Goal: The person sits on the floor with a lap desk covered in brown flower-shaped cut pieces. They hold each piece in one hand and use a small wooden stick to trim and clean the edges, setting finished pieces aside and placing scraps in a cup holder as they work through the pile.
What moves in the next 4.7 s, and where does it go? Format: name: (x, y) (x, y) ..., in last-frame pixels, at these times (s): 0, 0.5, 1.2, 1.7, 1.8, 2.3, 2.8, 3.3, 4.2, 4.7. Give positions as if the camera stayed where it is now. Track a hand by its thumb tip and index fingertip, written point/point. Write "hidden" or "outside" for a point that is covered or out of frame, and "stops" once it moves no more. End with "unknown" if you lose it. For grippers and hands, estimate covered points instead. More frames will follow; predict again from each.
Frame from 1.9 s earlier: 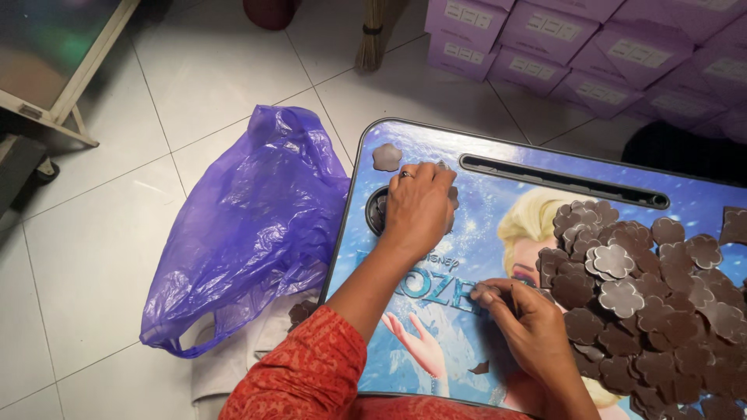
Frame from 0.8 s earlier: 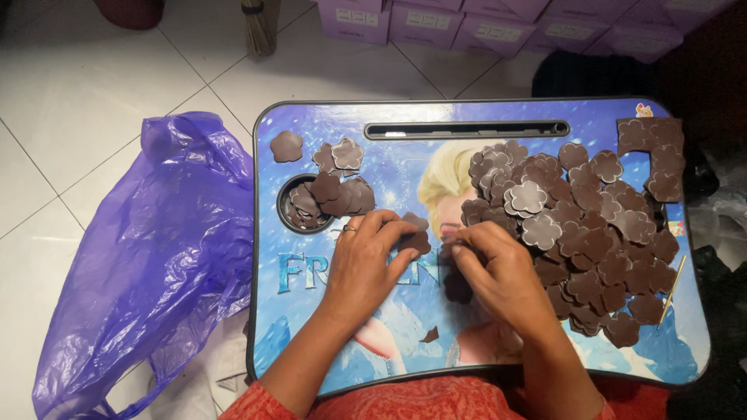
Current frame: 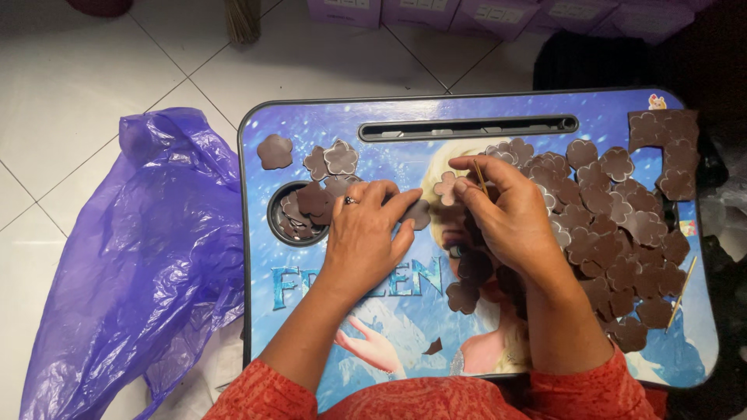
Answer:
pale flower-shaped template: (448, 188) (428, 203) (406, 208) stops
small wooden stick: (480, 178) (474, 191) (436, 201) (432, 202) (449, 194) (447, 199) stops
brown flower-shaped piece: (417, 213) (409, 207) (404, 203) (406, 202) stops
left hand: (413, 226)/(415, 195) (404, 232)/(396, 199) (382, 212)/(389, 198) (402, 212)/(392, 203) (401, 214)/(390, 206) (402, 215)/(391, 207) (402, 214)/(393, 201) (389, 208)/(396, 201) (396, 213)/(391, 204) (402, 219)/(413, 206)
right hand: (458, 184)/(452, 169) (442, 199)/(440, 190) (414, 208)/(420, 194) (415, 207)/(420, 193) (429, 202)/(431, 187) (431, 210)/(431, 196) (430, 210)/(431, 197) (429, 211)/(429, 199) (428, 211)/(427, 198) (432, 211)/(432, 201)

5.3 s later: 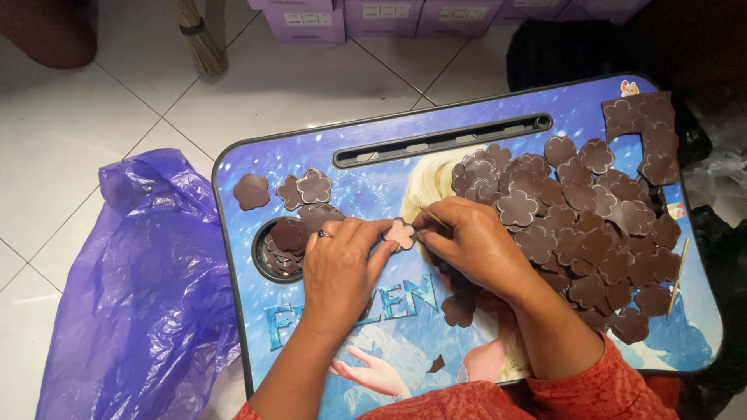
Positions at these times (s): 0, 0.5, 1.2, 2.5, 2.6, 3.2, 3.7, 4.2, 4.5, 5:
small wooden stick: (431, 221) (435, 220) (424, 223) hidden hidden (412, 241) (411, 237) (416, 229) (418, 226) (426, 223)
left hand: (394, 245)/(388, 226) (395, 243)/(390, 225) (422, 280)/(398, 231) (403, 289)/(393, 291) (405, 268)/(396, 268) (398, 286)/(386, 287) (396, 288)/(387, 287) (406, 278)/(394, 244) (413, 273)/(394, 242) (399, 276)/(401, 238)
right hand: (425, 233)/(420, 222) (425, 232)/(420, 221) (424, 226)/(421, 222) (390, 243)/(390, 234) (386, 239)/(388, 231) (394, 244)/(393, 235) (393, 241)/(393, 234) (398, 229)/(396, 226) (401, 226)/(399, 222) (406, 222)/(406, 216)

